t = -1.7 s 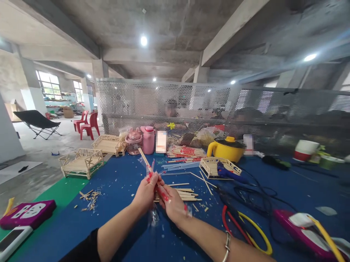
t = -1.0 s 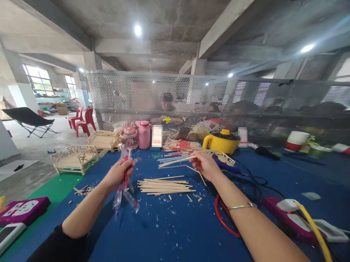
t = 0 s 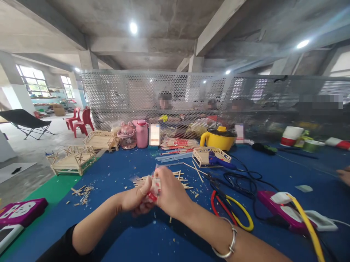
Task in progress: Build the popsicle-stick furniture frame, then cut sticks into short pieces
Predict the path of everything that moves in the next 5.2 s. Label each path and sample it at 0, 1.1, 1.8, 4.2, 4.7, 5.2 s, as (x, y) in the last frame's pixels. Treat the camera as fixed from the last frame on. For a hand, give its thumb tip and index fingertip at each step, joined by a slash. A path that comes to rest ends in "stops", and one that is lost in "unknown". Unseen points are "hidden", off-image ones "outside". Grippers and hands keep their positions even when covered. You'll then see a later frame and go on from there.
clear and red plastic wrappers: (153, 191) (158, 178) (160, 173) hidden hidden (69, 175)
left hand: (150, 175)/(147, 204) (153, 181)/(157, 184) (157, 179)/(160, 170) unknown
right hand: (149, 191)/(151, 176) (157, 182)/(153, 173) (154, 174)/(155, 175) (149, 196)/(148, 194) (149, 197)/(148, 195) (158, 179)/(156, 175)

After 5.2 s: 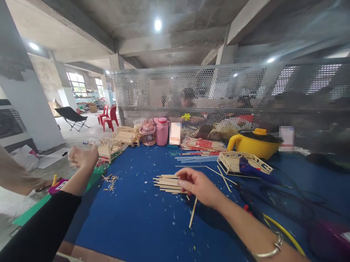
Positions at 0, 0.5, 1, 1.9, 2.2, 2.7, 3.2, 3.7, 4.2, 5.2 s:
bundle of wooden sticks: (171, 183) (178, 183) (189, 182) (168, 157) (146, 150) (129, 147) (107, 141) (90, 138) (114, 137) (202, 185)
right hand: (179, 181)/(177, 177) (207, 193)/(193, 183) (207, 184)/(204, 182) (171, 205)/(169, 183) (192, 201)/(205, 175) (172, 183)/(178, 167) (146, 162)/(151, 156) (158, 215)/(167, 176) (123, 202)/(127, 171) (195, 166)/(193, 179)

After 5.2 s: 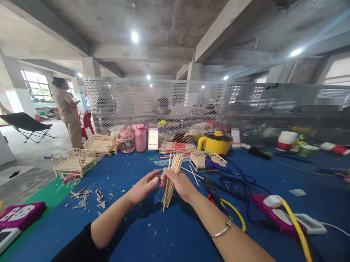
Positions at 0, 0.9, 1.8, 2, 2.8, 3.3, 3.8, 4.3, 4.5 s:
bundle of wooden sticks: (172, 181) (160, 174) (166, 186) (165, 172) (158, 177) stops
red and yellow handled shears: (225, 208) (225, 208) (225, 208) (225, 208) (220, 214) (211, 209) stops
left hand: (159, 178)/(162, 171) (151, 185)/(147, 189) (161, 190)/(168, 194) (157, 186)/(155, 185) (149, 178)/(153, 179) (149, 182)/(151, 177) (139, 166)/(141, 165) (163, 187)/(162, 188) (159, 183)/(158, 184)
right hand: (166, 165)/(165, 178) (176, 160)/(170, 162) (168, 166)/(169, 165) (174, 161)/(174, 161) (215, 204)/(217, 201) (182, 170)/(184, 166) (166, 185)/(161, 186) (219, 208)/(218, 201) (219, 205)/(216, 201)

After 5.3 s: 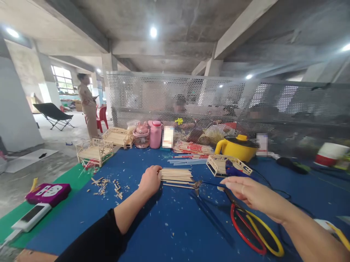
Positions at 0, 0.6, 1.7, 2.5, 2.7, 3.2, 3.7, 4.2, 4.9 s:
single wooden stick: hidden hidden hidden (173, 163) (183, 170) (191, 168) (191, 172) (193, 176) (191, 183)
blue-handled cutting pliers: (211, 195) (226, 211) (202, 216) (200, 201) (201, 200) (216, 170) (217, 181) (217, 177) (201, 188)
red and yellow handled shears: (250, 224) (252, 227) (240, 212) stops
left hand: (160, 172)/(162, 170) (154, 177)/(153, 175) (155, 171)/(157, 172) (161, 165)/(159, 167) (164, 167)/(162, 169) (171, 174)/(167, 172) (159, 165)/(162, 165) (170, 175)/(171, 175) (189, 190)/(185, 189)
right hand: (222, 181)/(219, 187) (239, 196)/(238, 205) (205, 229)/(207, 202) (206, 217)/(201, 189) (206, 209)/(200, 186) (216, 169)/(214, 159) (219, 179)/(213, 165) (217, 184)/(210, 168) (204, 179)/(192, 167)

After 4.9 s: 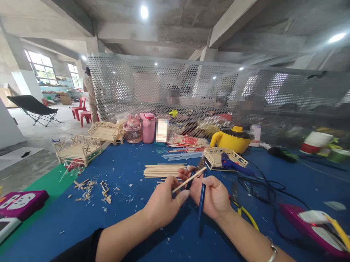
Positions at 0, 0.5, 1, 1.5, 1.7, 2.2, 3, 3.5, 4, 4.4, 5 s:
single wooden stick: (188, 181) (186, 176) (168, 181) (169, 173) (175, 175) (188, 178) (188, 172) (189, 172) (187, 179) (158, 173) (172, 184)
blue-handled cutting pliers: (199, 188) (195, 186) (210, 174) (199, 189) (217, 202) (214, 170) (227, 170) (223, 174) (217, 171) (197, 176) (192, 188)
left hand: (185, 190)/(182, 188) (185, 189)/(191, 188) (172, 175)/(174, 182) (171, 175)/(171, 177) (174, 181)/(175, 184) (176, 183)/(180, 180) (157, 162)/(166, 168) (155, 165)/(162, 164) (172, 180)/(175, 172) (161, 171)/(164, 169) (175, 183)/(176, 183)
right hand: (203, 178)/(189, 164) (193, 183)/(189, 171) (201, 177)/(199, 164) (191, 194)/(198, 199) (210, 206)/(217, 212) (202, 168)/(207, 167) (212, 167)/(218, 168) (208, 170)/(213, 168) (203, 172)/(206, 168) (193, 187)/(187, 174) (197, 202)/(181, 184)

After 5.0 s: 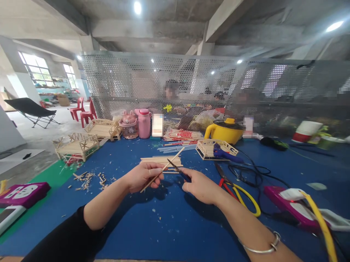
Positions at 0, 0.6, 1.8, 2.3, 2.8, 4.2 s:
single wooden stick: (162, 170) (169, 164) hidden hidden hidden hidden
blue-handled cutting pliers: (182, 173) (183, 171) (191, 160) (190, 160) (189, 160) (171, 160)
miniature stick furniture frame: (77, 146) (77, 146) hidden hidden hidden (151, 135)
right hand: (186, 185)/(172, 171) (186, 182)/(175, 175) (187, 169)/(183, 162) (186, 170)/(183, 163) (186, 171)/(182, 164) (167, 171)/(166, 164)

